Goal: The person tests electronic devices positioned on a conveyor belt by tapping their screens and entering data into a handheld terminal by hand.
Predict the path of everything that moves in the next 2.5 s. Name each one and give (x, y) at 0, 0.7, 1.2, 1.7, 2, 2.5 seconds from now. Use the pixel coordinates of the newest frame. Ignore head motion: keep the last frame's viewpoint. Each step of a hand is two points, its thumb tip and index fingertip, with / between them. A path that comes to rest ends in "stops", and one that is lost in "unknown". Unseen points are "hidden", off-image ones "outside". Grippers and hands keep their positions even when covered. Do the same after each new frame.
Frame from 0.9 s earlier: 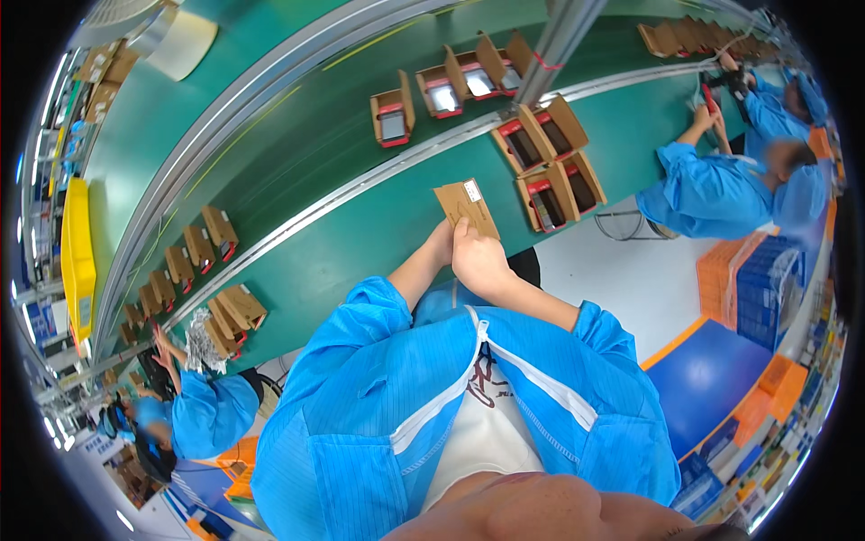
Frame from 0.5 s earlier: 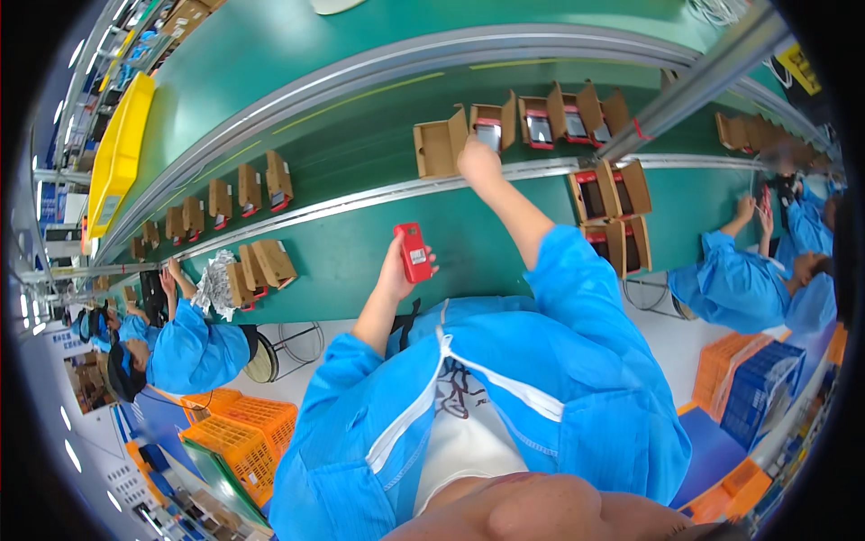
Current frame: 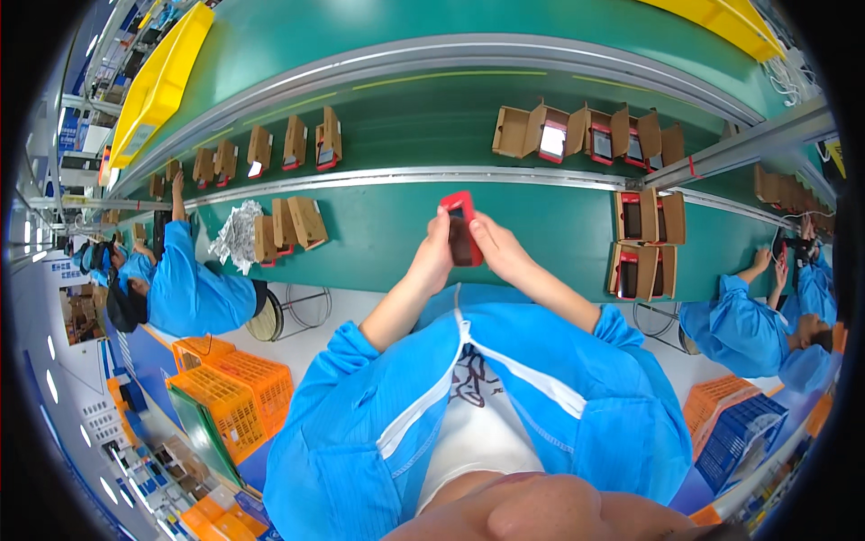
red handheld terminal: (461, 229) (525, 262) (534, 274) stops
left hand: (446, 212)/(461, 213) (507, 267)/(525, 239) (510, 270)/(539, 250) (523, 325)/(537, 248) (531, 327)/(535, 250) (530, 324)/(530, 253)
right hand: (488, 216)/(477, 210) (566, 253)/(542, 232) (574, 262)/(549, 249) (559, 293)/(549, 251) (554, 305)/(546, 253) (556, 307)/(544, 259)

